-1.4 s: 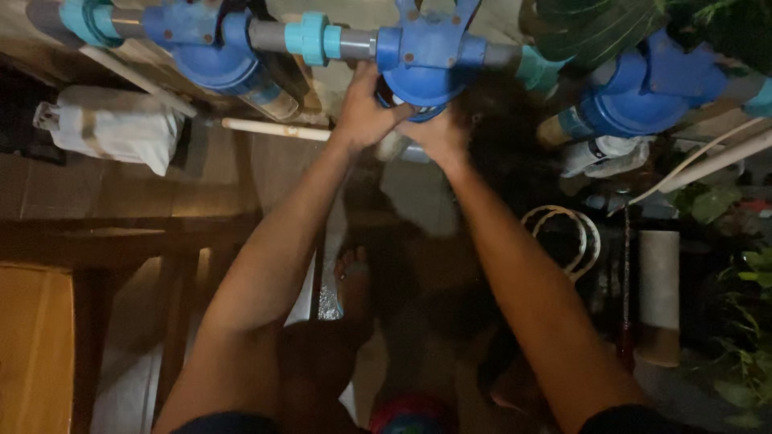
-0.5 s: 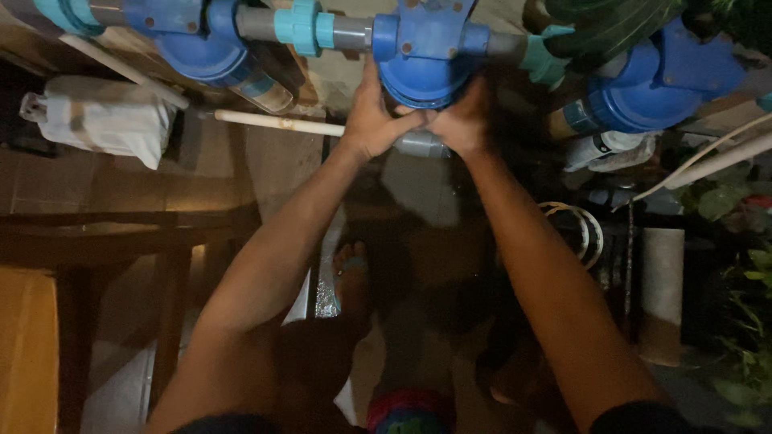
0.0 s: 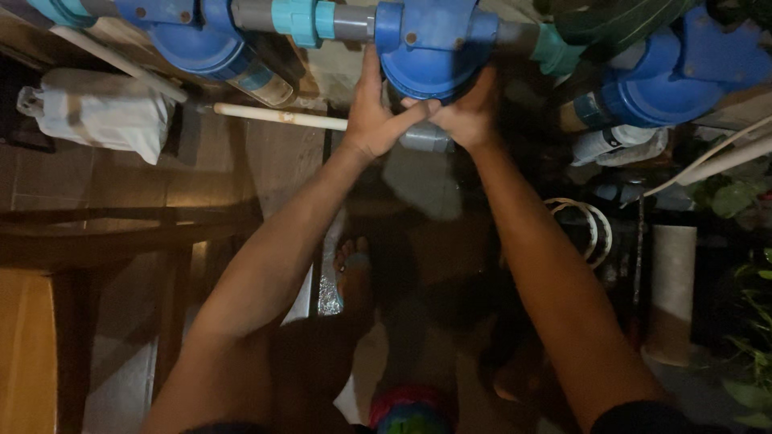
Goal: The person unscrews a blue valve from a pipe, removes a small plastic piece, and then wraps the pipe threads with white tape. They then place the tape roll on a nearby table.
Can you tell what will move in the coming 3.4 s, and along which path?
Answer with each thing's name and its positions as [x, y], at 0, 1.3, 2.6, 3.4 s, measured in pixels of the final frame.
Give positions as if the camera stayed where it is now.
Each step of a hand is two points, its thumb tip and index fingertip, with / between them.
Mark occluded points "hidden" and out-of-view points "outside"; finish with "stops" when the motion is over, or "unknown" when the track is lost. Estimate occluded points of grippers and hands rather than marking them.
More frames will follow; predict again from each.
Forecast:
left hand: [435, 106]/[383, 27] [407, 87]/[395, 40] [408, 93]/[399, 46] [420, 103]/[397, 51]
right hand: [397, 99]/[432, 54] [415, 104]/[476, 32] [423, 106]/[478, 31] [420, 108]/[467, 42]

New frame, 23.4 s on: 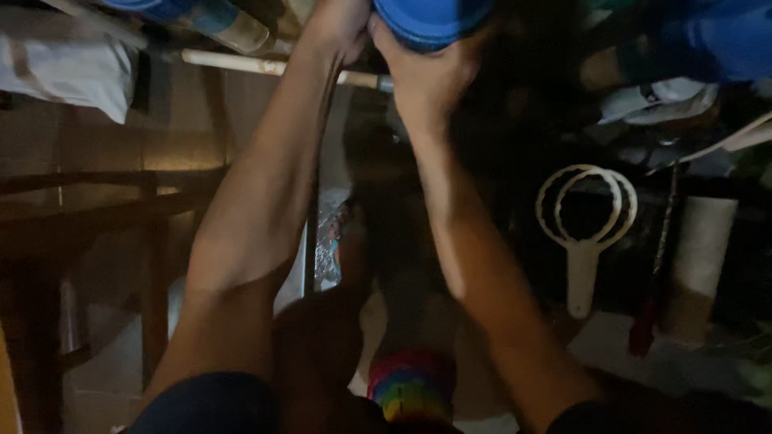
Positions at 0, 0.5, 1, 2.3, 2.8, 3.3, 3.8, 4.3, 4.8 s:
round gray plastic pipe cap: hidden hidden hidden [414, 175] [468, 186] [530, 127] [476, 91] stops
right hand: [366, 26]/outside [404, 40]/[444, 7] [392, 50]/outside [440, 157]/[405, 153] [508, 182]/[450, 161] [517, 132]/[524, 106] [455, 107]/[468, 56] [450, 105]/[478, 59] [469, 112]/[462, 63]

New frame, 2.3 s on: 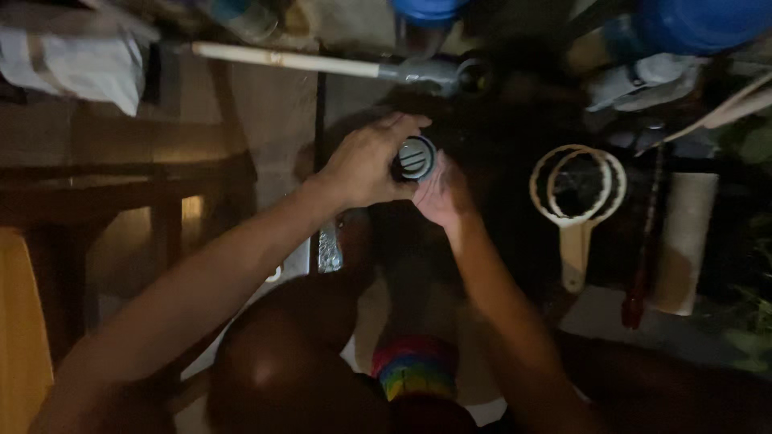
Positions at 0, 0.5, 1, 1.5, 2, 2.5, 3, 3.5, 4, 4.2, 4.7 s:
round gray plastic pipe cap: [414, 158] [465, 164] [523, 111] [471, 79] stops
left hand: [412, 191]/[424, 122] [424, 241]/[432, 129] [446, 282]/[408, 254] [456, 230]/[443, 216] [468, 235]/[455, 214] [481, 237]/[463, 212] [484, 236]/[454, 210] [478, 236]/[452, 216] [470, 228]/[450, 217] [479, 226]/[458, 200] [426, 193]/[425, 169]
right hand: [438, 142]/[404, 139] [503, 159]/[448, 141] [510, 115]/[517, 91] [451, 95]/[464, 46] [447, 94]/[473, 49] [466, 100]/[458, 53] [469, 100]/[466, 52] [465, 99]/[455, 52] [455, 89]/[450, 57] [449, 98]/[472, 57] [460, 91]/[461, 53]

